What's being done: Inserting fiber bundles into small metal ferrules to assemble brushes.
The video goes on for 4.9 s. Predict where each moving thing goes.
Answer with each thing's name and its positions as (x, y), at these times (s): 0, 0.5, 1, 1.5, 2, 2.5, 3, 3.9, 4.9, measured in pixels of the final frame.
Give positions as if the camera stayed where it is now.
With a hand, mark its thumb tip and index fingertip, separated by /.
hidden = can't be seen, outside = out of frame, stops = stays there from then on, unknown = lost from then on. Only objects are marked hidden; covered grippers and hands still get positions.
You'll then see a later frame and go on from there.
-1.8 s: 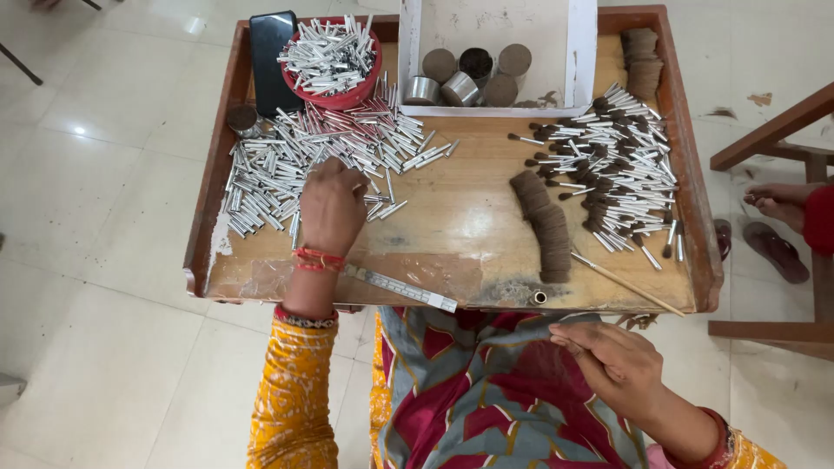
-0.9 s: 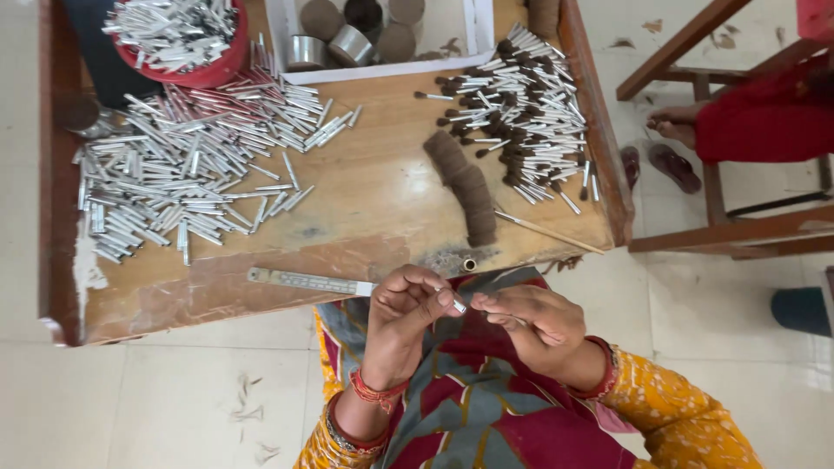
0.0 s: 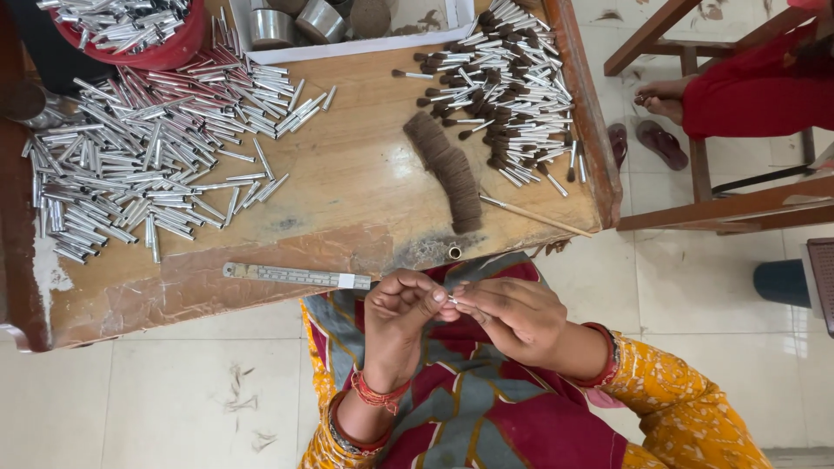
thin wooden stick with metal tip: (536, 216) (536, 216) (536, 216) (536, 216) (536, 216) (536, 216) (510, 286) (542, 215) (547, 207)
silver metal ferrule: (450, 300) (452, 297) (450, 296) (455, 300) (454, 291) (438, 275) (417, 255) (419, 261) (452, 284)
small brown fiber bundle: (460, 301) (464, 300) (468, 300) (469, 301) (469, 292) (460, 279) (451, 270) (434, 255) (464, 281)
left hand: (437, 291)/(433, 288) (439, 293)/(435, 289) (439, 297)/(428, 287) (442, 298)/(437, 291) (441, 294)/(434, 290) (436, 279)/(436, 267) (415, 260)/(414, 251) (438, 272)/(433, 258) (465, 292)/(461, 282)
right hand: (467, 304)/(464, 292) (472, 307)/(461, 284) (477, 315)/(470, 285) (475, 313)/(470, 284) (472, 322)/(478, 273) (493, 256)/(496, 237) (506, 287)/(485, 268) (531, 221)/(526, 208) (468, 276)/(470, 274)

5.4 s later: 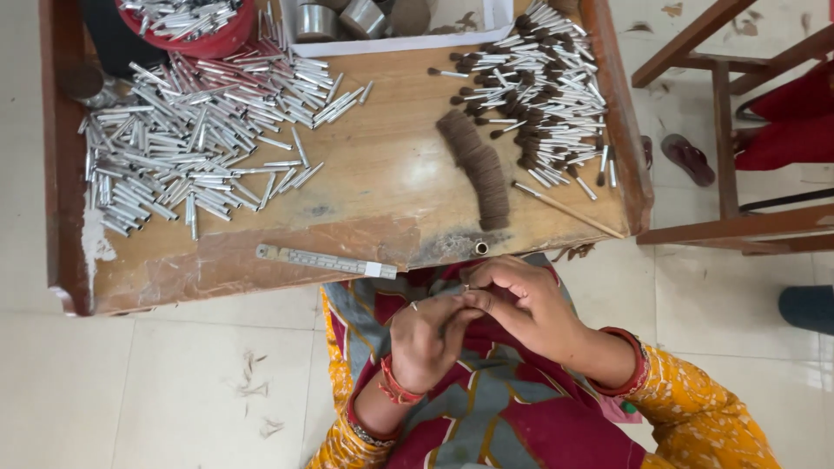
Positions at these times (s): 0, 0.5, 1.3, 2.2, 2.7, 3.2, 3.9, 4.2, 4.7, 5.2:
small brass cup mold: (481, 248) (481, 248) (481, 248) (481, 248) (481, 248) (481, 248) (453, 229) (444, 225) (429, 217) (429, 217)
silver metal ferrule: (461, 289) (419, 281) (407, 277) hidden hidden hidden hidden hidden hidden hidden
small brown fiber bundle: (442, 277) (402, 278) (391, 276) hidden hidden hidden hidden hidden hidden hidden
small brown fiber bundle: hidden hidden hidden (515, 220) (515, 224) (512, 238) (511, 237) (517, 237) (517, 237) (505, 246)
left hand: (469, 309)/(458, 299) (371, 281)/(362, 267) (367, 281)/(354, 266) (500, 214)/(502, 206) (499, 218)/(499, 204) (501, 210)/(500, 197) (454, 236)/(447, 222) (467, 240)/(439, 204) (495, 274)/(480, 212) (440, 282)/(446, 224)
right hand: (472, 300)/(477, 293) (434, 290)/(419, 275) (423, 289)/(406, 276) (537, 245)/(513, 225) (513, 248)/(513, 226) (521, 258)/(517, 248) (510, 249)/(508, 230) (509, 256)/(507, 222) (583, 278)/(552, 199) (523, 262)/(509, 236)

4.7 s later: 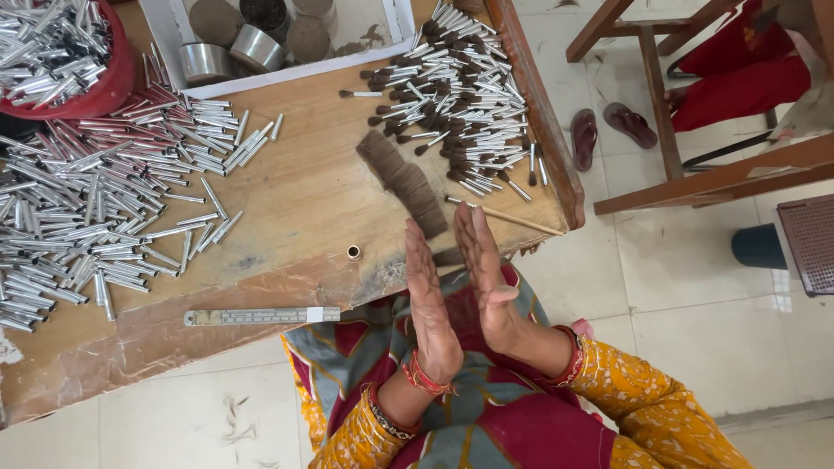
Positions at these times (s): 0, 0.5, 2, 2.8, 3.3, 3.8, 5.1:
small brown fiber bundle: (448, 258) (444, 262) (444, 258) (447, 247) (443, 258) (428, 286) (444, 288)
left hand: (425, 304)/(407, 236) (363, 328)/(372, 256) (429, 273)/(432, 253) (438, 239)/(433, 231) (437, 227)/(425, 223) (425, 304)/(417, 278) (368, 257)/(356, 242)
right hand: (515, 294)/(481, 209) (466, 275)/(447, 251) (459, 274)/(456, 245) (461, 263)/(453, 254) (458, 274)/(444, 253) (447, 293)/(444, 278) (453, 292)/(447, 284)

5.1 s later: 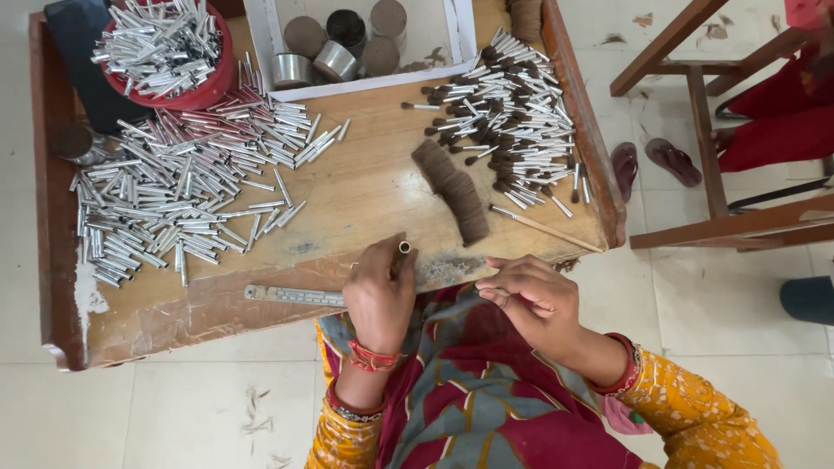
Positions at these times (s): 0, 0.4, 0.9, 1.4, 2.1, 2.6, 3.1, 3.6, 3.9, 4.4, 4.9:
small brass cup mold: (404, 249) (458, 283) (455, 289) (455, 292) (464, 271) stops
small brown fiber bundle: (480, 287) (469, 281) (459, 286) (459, 290) (464, 269) stops
silver metal ferrule: hidden hidden hidden hidden hidden (300, 206) (303, 214) (304, 224) stops
left hand: (410, 253)/(400, 238) (448, 294)/(445, 276) (446, 299)/(445, 284) (452, 305)/(434, 275) (298, 228)/(294, 221) (296, 216)/(281, 208) (296, 225)/(277, 208) (360, 253)/(347, 241) (454, 289)/(435, 273) (464, 283)/(449, 267) (451, 285)/(447, 266)
right hand: (487, 292)/(483, 283) (479, 283)/(471, 273) (473, 298)/(463, 282) (466, 314)/(458, 277) (463, 280)/(458, 268) (466, 281)/(460, 264) (465, 281)/(459, 264) (461, 286)/(458, 267) (463, 285)/(455, 265) (475, 288)/(457, 261) (465, 289)/(455, 257)

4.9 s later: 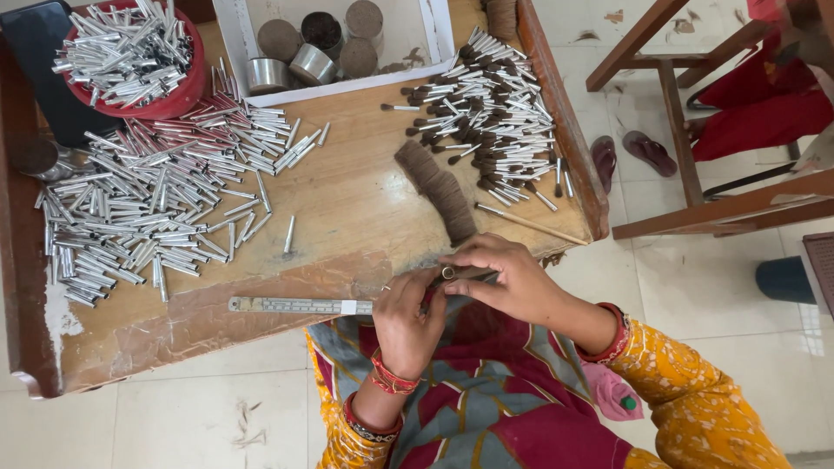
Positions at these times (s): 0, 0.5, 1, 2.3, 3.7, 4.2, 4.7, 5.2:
small brown fiber bundle: (448, 271) (450, 270) (458, 313) (454, 328) (450, 304) (457, 317) (455, 318) (450, 315)
silver metal ferrule: hidden hidden hidden (447, 330) (438, 303) (450, 318) (449, 318) (445, 311)
left hand: (440, 288)/(435, 269) (450, 289)/(437, 273) (451, 318)/(466, 314) (445, 330)/(454, 325) (425, 303)/(427, 295) (436, 311)/(435, 308) (434, 313)/(433, 309) (433, 312)/(429, 307)
right hand: (453, 291)/(443, 259) (453, 275)/(450, 271) (478, 315)/(468, 305) (469, 334)/(458, 323) (477, 311)/(468, 301) (476, 319)/(466, 306) (464, 317)/(462, 307) (464, 322)/(448, 302)

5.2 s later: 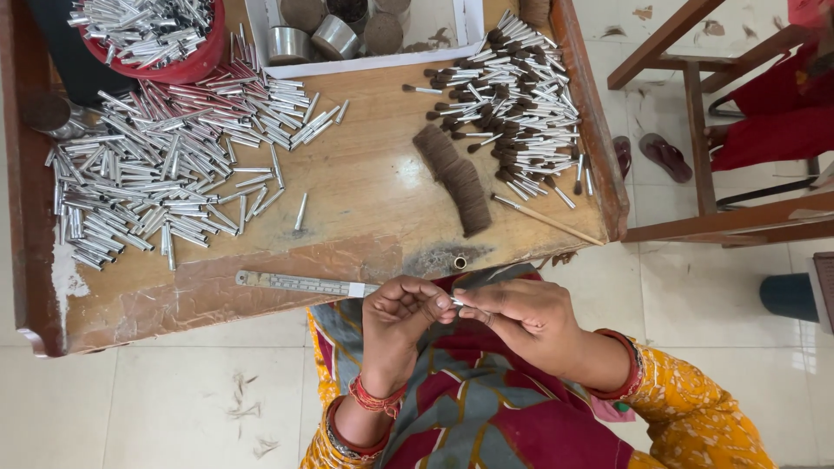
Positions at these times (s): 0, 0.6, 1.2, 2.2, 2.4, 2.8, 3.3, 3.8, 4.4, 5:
thin wooden stick with metal tip: (547, 220) (547, 220) (547, 220) (555, 222) (552, 259) (506, 297) (549, 227) stops
small brown fiber bundle: (463, 305) (472, 303) (475, 300) hidden hidden hidden (437, 260) (466, 284) (463, 290) (403, 297)
silver metal ferrule: (455, 301) (453, 299) (458, 300) (439, 274) (430, 269) (437, 272) (423, 270) (456, 288) (454, 293) (419, 298)
left hand: (443, 300)/(438, 295) (444, 304)/(435, 293) (443, 303)/(439, 296) (438, 277)/(437, 268) (430, 272)/(428, 265) (437, 275)/(432, 271) (440, 277)/(434, 265) (470, 302)/(465, 289) (470, 307)/(459, 287) (380, 305)/(367, 294)
right hand: (475, 313)/(462, 292) (483, 318)/(477, 287) (474, 328)/(480, 281) (551, 231)/(550, 211) (538, 263)/(530, 244) (509, 302)/(489, 285) (541, 227)/(532, 211) (476, 289)/(474, 276) (473, 290)/(473, 279) (434, 309)/(420, 292)

